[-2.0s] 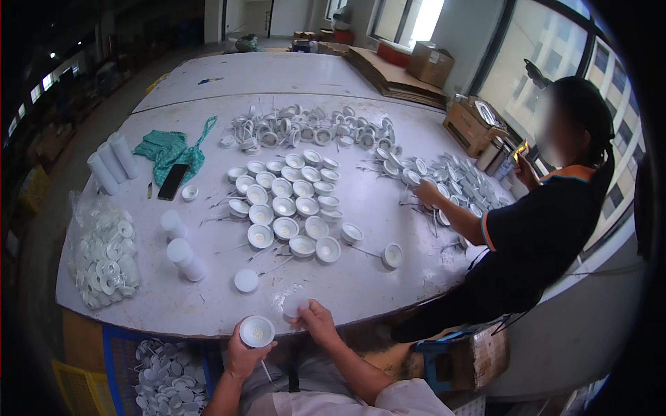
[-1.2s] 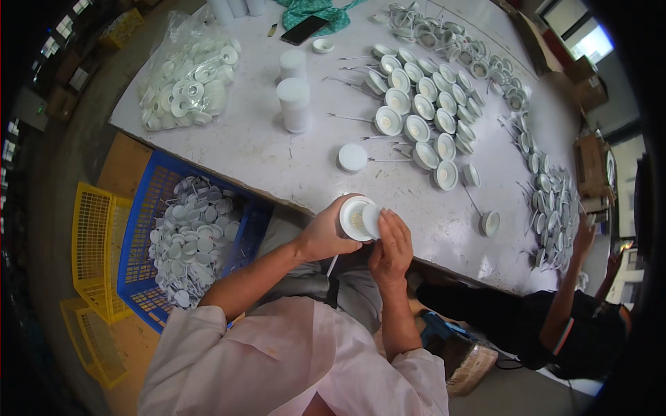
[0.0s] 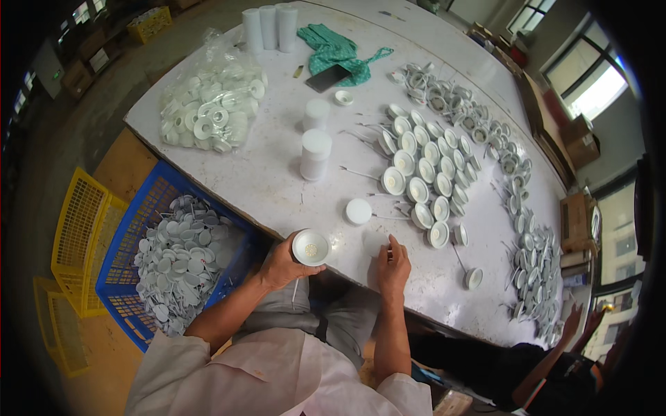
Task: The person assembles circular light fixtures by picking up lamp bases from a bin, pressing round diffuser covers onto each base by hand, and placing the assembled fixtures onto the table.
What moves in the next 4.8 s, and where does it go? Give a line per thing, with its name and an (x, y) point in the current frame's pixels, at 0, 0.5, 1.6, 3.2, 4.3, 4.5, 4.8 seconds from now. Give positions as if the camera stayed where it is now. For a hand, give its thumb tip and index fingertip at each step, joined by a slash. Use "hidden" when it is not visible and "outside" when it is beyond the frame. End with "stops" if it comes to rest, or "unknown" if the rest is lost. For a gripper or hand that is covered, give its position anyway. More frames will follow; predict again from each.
white round lamp base with wire: (310, 248) (261, 176) (261, 171) (301, 265) (270, 261) (264, 261) (260, 253)
small blade with wrapped handle: (299, 71) (299, 71) (301, 51) (311, 256) (331, 227) (360, 173) (347, 98)
left hand: (319, 271)/(318, 241) (275, 188)/(259, 165) (270, 181)/(256, 161) (297, 284)/(304, 268) (268, 282)/(274, 260) (264, 282)/(267, 257) (262, 274)/(261, 246)
right hand: (384, 251)/(390, 238) (379, 136)/(383, 127) (306, 57)/(303, 54) (328, 270)/(313, 256) (330, 236)/(324, 229) (349, 185)/(348, 181) (345, 100)/(347, 105)

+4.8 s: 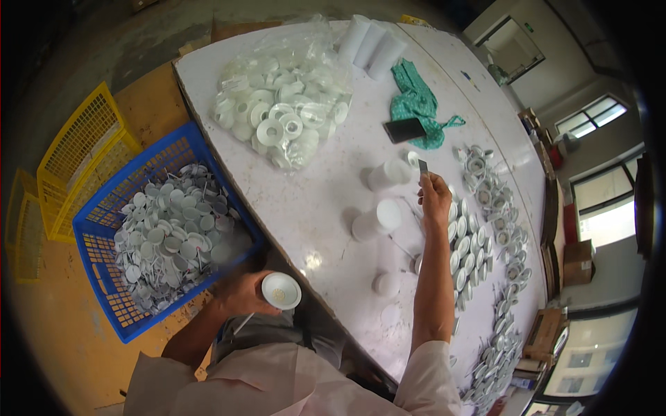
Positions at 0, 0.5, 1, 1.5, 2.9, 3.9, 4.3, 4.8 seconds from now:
white round lamp base with wire: (281, 291) (294, 280) (330, 322) (316, 324) (348, 320) (346, 323) (318, 304) (163, 219)
round white diffuser cover: (390, 315) (390, 315) (390, 315) (378, 314) (380, 331) (347, 323) (321, 305) (164, 219)
small blade with wrapped handle: (424, 170) (386, 115) stops
left hand: (278, 314)/(284, 282) (294, 308)/(298, 263) (320, 343)/(339, 306) (318, 348)/(324, 311) (343, 338)/(352, 302) (343, 332)/(351, 307) (313, 309)/(320, 285) (159, 215)/(161, 211)
right hand: (425, 175)/(423, 178) (451, 181)/(458, 172) (390, 350)/(402, 344) (371, 322)/(385, 312) (383, 329)/(378, 331) (348, 320)/(351, 316) (359, 330)/(367, 320) (443, 371)/(459, 377)

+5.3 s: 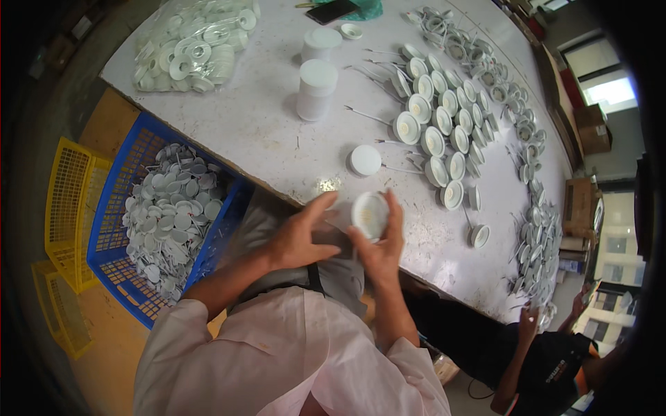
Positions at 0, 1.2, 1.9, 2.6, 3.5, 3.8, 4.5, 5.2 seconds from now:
white round lamp base with wire: (369, 215) (309, 197) (329, 197) (328, 203) (151, 209) hidden hidden hidden
round white diffuser cover: (365, 158) (386, 171) (333, 195) (329, 201) (151, 208) hidden hidden hidden
white round lamp base with wire: hidden (492, 273) (492, 273) (492, 273) (497, 269) (470, 248) (316, 209) (316, 203)
round white diffuser cover: hidden (368, 161) (368, 161) (368, 161) (368, 161) (368, 161) (370, 161) (389, 168)
left hand: (330, 247)/(329, 197) (324, 218)/(311, 177) (335, 218)/(332, 176) (328, 202)/(331, 180) (149, 206)/(146, 203) (222, 216)/(224, 198) (328, 230)/(323, 190) (324, 225)/(322, 183)
right hand: (354, 230)/(391, 196) (393, 176)/(389, 179) (349, 223)/(340, 201) (336, 224)/(333, 207) (492, 262)/(503, 270) (455, 248)/(484, 243) (373, 165)/(391, 156) (395, 177)/(394, 174)

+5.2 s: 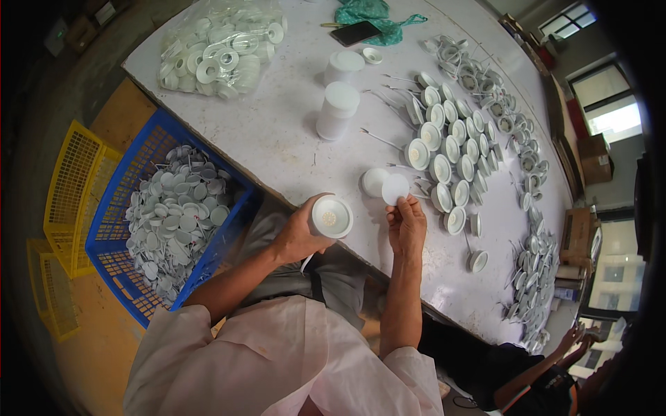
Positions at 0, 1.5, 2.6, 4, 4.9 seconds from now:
round white diffuser cover: (395, 189) (338, 218) hidden hidden hidden
white round lamp base with wire: hidden hidden (487, 295) (325, 225) (325, 224)
round white diffuser cover: (375, 182) (375, 182) (375, 182) (388, 186) (403, 196)
left hand: (331, 239)/(332, 199) (332, 224)/(335, 198) (217, 218)/(219, 214) (323, 248)/(326, 210) (323, 249)/(327, 209)
right hand: (400, 198)/(400, 195) (340, 220)/(351, 224) (481, 289)/(498, 295) (395, 184)/(394, 183) (407, 198)/(408, 190)

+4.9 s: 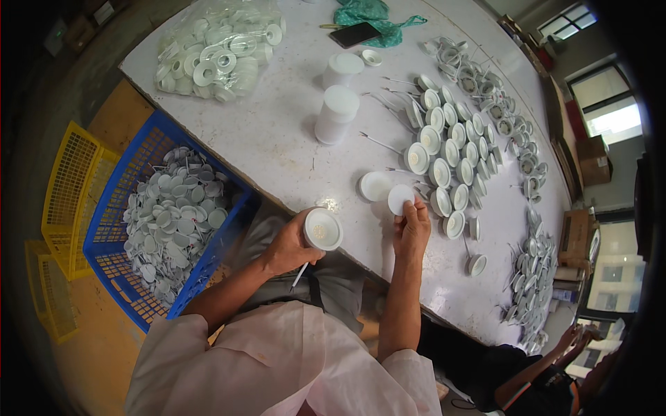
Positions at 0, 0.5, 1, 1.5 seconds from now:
white round lamp base with wire: (323, 229) (335, 220) (337, 222) (331, 223)
round white diffuser cover: (402, 200) (359, 225) (340, 223) (331, 223)
left hand: (321, 254)/(325, 214) (331, 244)/(335, 203) (339, 244)/(338, 204) (331, 233)/(331, 202)
right hand: (406, 202)/(407, 194) (370, 221)/(370, 227) (349, 222)/(356, 227) (338, 222)/(350, 229)

